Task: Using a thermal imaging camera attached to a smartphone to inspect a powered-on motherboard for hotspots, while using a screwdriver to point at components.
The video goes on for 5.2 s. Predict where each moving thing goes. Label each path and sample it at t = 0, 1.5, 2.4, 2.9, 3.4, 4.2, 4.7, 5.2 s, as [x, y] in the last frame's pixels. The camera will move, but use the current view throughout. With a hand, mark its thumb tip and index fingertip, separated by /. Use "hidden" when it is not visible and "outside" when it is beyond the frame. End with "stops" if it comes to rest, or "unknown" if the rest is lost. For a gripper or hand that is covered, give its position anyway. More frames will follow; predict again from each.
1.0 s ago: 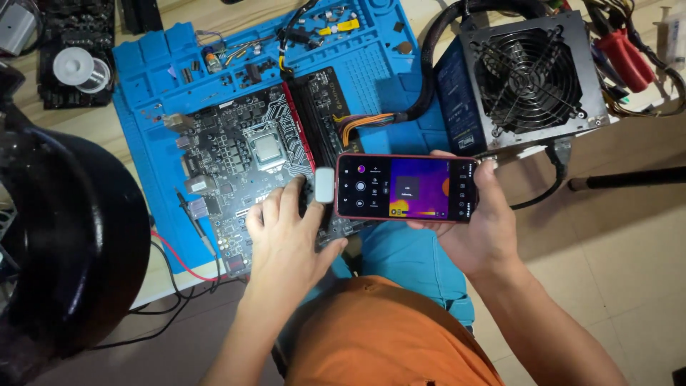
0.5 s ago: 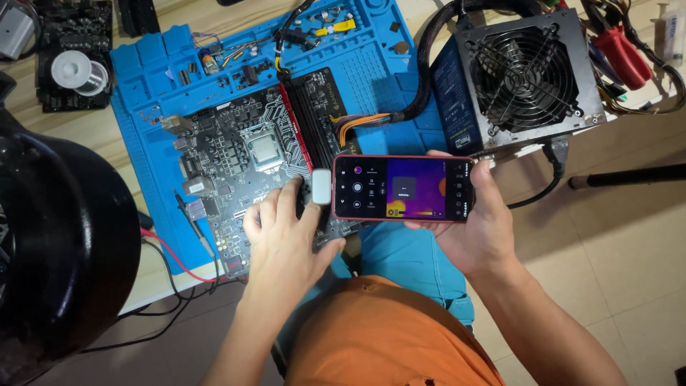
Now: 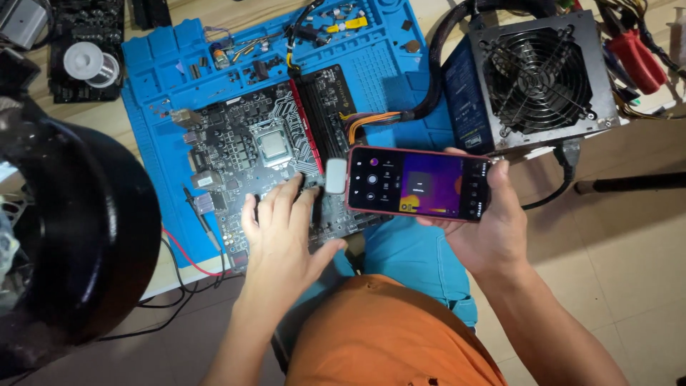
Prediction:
red-cased smartphone with thermal camera attachment: [414, 184] [403, 189] [402, 178] stops
left hand: [343, 244]/[314, 192] [338, 249]/[311, 219] [331, 250]/[308, 228] [331, 250]/[308, 225] [331, 250]/[309, 211] [331, 247]/[327, 188] stops
right hand: [501, 163]/[446, 154] [488, 163]/[434, 155] [485, 150]/[431, 144] [486, 146]/[431, 140] [488, 147]/[433, 142] [492, 158]/[440, 148] stops

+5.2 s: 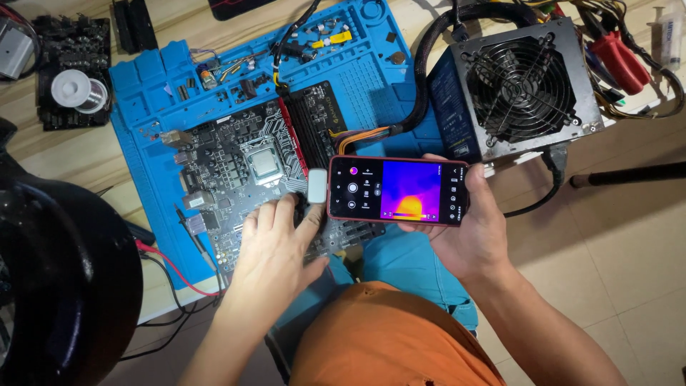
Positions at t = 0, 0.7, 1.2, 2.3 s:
red-cased smartphone with thermal camera attachment: [394, 191] [402, 191] [405, 191] [429, 193]
left hand: [326, 260]/[319, 203] [325, 259]/[327, 200] [322, 262]/[324, 201] [358, 248]/[344, 188]
right hand: [476, 167]/[425, 158] [483, 170]/[432, 161] [489, 170]/[436, 163] [517, 187]/[465, 171]

